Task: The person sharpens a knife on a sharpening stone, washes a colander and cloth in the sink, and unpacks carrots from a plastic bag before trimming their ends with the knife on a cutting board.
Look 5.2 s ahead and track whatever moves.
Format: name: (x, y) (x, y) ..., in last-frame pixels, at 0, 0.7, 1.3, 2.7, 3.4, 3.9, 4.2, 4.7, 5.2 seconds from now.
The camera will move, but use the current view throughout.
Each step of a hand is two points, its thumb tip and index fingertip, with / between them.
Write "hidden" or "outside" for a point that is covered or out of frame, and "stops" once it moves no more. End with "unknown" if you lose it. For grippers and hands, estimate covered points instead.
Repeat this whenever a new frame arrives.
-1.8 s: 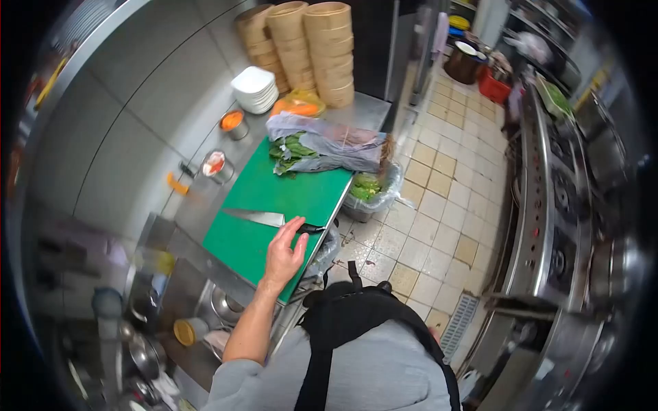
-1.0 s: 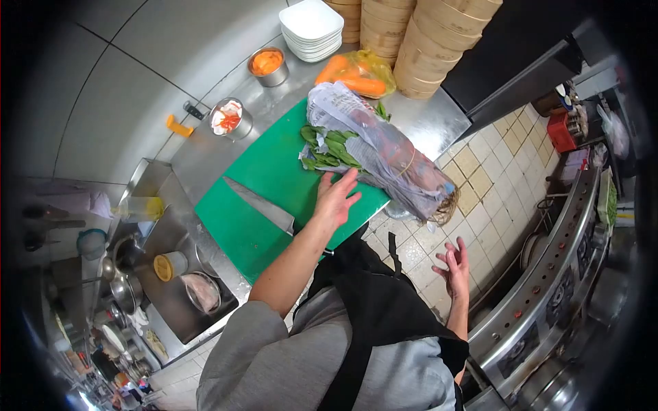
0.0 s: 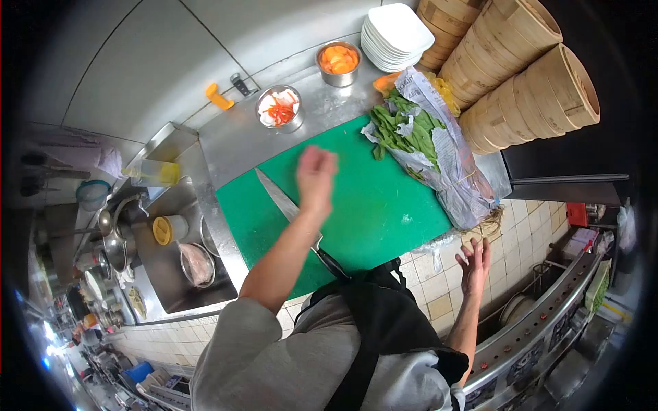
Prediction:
chef's knife with black handle: (291, 213) (291, 213) (309, 221) (286, 121) hidden hidden hidden hidden hidden
left hand: (332, 155)/(315, 147) (294, 120)/(295, 113) (326, 255)/(312, 261) (273, 146)/(269, 127) (467, 258)/(470, 233) (451, 275)/(447, 271) (443, 236)/(437, 234) (544, 238)/(542, 227) (595, 302)/(601, 299)
right hand: (480, 245)/(483, 238) (458, 277)/(459, 272) (444, 261)/(447, 253) (428, 307)/(433, 305) (425, 337)/(426, 336) (467, 341)/(464, 340) (471, 342)/(469, 341) (516, 351)/(515, 349) (525, 349)/(525, 347)

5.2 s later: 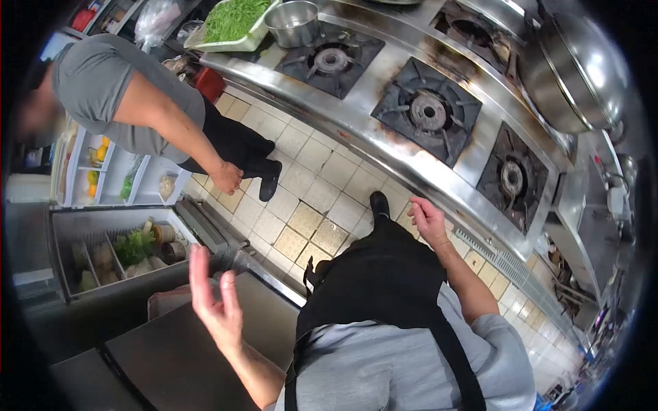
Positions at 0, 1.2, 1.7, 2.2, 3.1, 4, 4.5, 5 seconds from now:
left hand: (225, 274)/(201, 251) (294, 154)/(292, 132) (418, 152)/(426, 137) (470, 192)/(466, 189) (522, 323)/(524, 322) (498, 374)/(499, 371) outside outside
right hand: (414, 205)/(409, 198) (406, 161)/(402, 157) (467, 241)/(457, 240) (475, 322)/(468, 317) (403, 335)/(395, 331) outside/(383, 408) outside outside

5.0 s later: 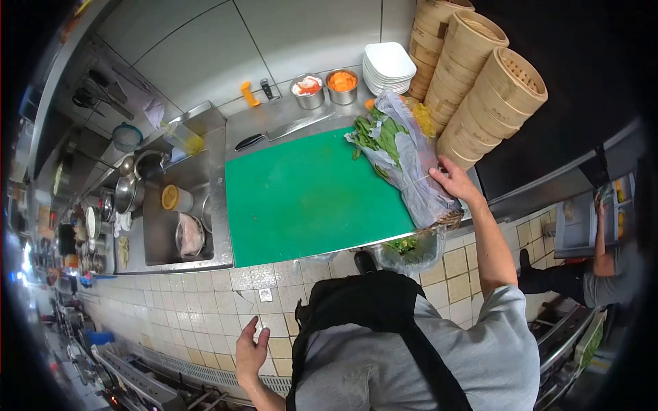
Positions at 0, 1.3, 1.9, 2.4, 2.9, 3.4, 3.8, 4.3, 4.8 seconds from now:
leafy greens wrapped in newspaper: (406, 161) (406, 165) (405, 164) (402, 157) (327, 168) (176, 261) (156, 304) (129, 284) (123, 261)
left hand: (266, 330)/(255, 318) (406, 201)/(395, 197) (412, 200)/(389, 196) (417, 192)/(397, 188) (323, 212)/(327, 190) (182, 301)/(190, 282) (155, 315)/(163, 301) (123, 290)/(129, 280) (118, 259)/(124, 251)
right hand: (431, 170)/(439, 157) (438, 171)/(437, 170) (438, 170)/(433, 171) (438, 168)/(431, 164) (384, 183)/(376, 168) (211, 265)/(214, 252) (227, 267)/(229, 264) (248, 229)/(248, 229) (238, 241)/(243, 240)

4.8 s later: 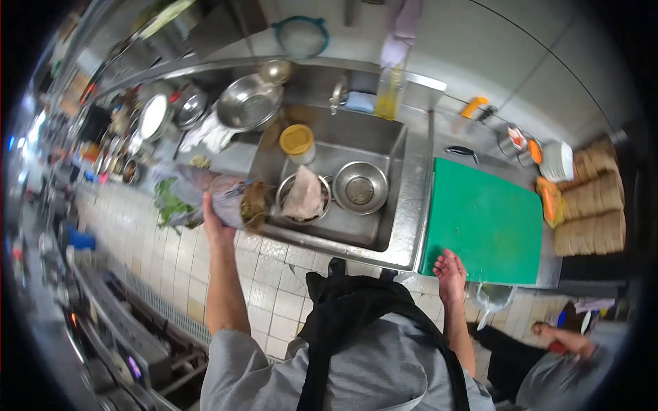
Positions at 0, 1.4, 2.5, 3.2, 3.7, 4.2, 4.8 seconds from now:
chef's knife with black handle: (487, 162) (487, 162) (487, 162) (487, 162) (487, 162) (487, 162) (487, 219)
leafy greens wrapped in newspaper: (206, 197) (206, 164) stops
gray sharpening stone: hidden hidden hidden hidden (426, 203) (468, 212) (468, 212)
right hand: (451, 253)/(445, 250) (439, 217)/(433, 216) unknown

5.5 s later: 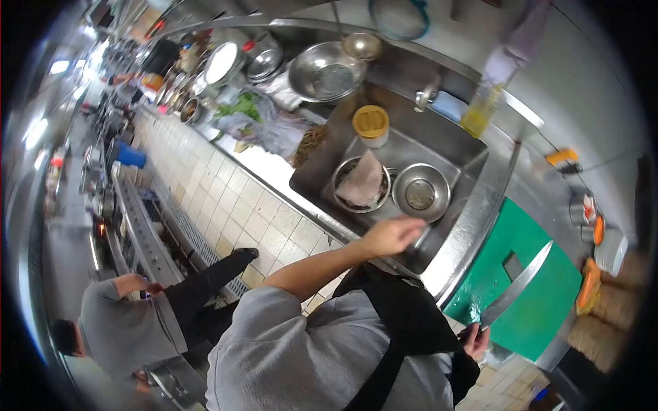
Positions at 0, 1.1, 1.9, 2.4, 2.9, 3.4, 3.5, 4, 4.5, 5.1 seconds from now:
chef's knife with black handle: (508, 296) (491, 252) (493, 339) (465, 395) (462, 392) (462, 389) (460, 390) (466, 390) (452, 395) (462, 392)
gray sharpening stone: (512, 266) (512, 266) (512, 266) (518, 273) (531, 232) stops
beige cloth: (242, 146) (212, 143) (447, 238) (474, 280) (474, 280) (491, 255) (496, 261) (499, 284) (547, 287) (507, 336)
left hand: (416, 233)/(419, 223) (195, 142)/(198, 136) (452, 232)/(470, 216) (517, 282)/(529, 268) (528, 246)/(543, 231) (504, 263)/(522, 248) (499, 276)/(517, 268) (505, 298)/(521, 300) (549, 294)/(565, 283) (513, 338)/(523, 345)
right hand: (478, 323)/(476, 323) (459, 278)/(462, 273) (461, 347)/(461, 345) (443, 393)/(443, 392) (438, 392)/(437, 390) (438, 390)/(436, 389) (437, 390)/(436, 388) (440, 388)/(438, 387) (427, 391)/(425, 391) (437, 389)/(436, 388)

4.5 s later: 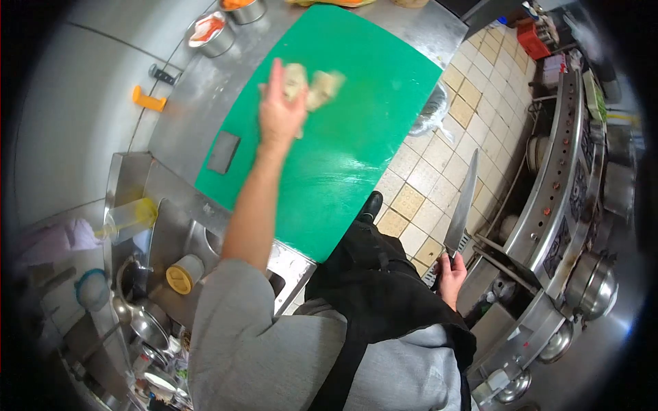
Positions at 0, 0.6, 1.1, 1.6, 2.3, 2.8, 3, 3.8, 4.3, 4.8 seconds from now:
chef's knife with black handle: (460, 220) (460, 206) (440, 218) (430, 211) (436, 165) (293, 180) (227, 250) (331, 179) (268, 125) (268, 125)
beige cloth: (304, 88) (380, 147) (303, 54) (162, 152) (281, 251) (264, 306) (256, 273) (153, 221) (197, 232) (198, 288)
left hand: (309, 92)/(290, 64) (377, 151)/(391, 134) (298, 52)/(293, 34) (155, 154)/(153, 142) (281, 267)/(272, 257) (251, 314)/(241, 308) (231, 307)/(226, 286) (145, 225)/(137, 218) (181, 245)/(166, 232) (184, 326)/(163, 290)
right hand: (445, 253)/(444, 254) (446, 239)/(445, 238) (432, 254)/(433, 254) (426, 243)/(427, 245) (432, 201)/(432, 200) (338, 228)/(325, 204) (305, 276)/(274, 257) (372, 230)/(359, 207) (266, 192)/(270, 167) (176, 315)/(177, 302)

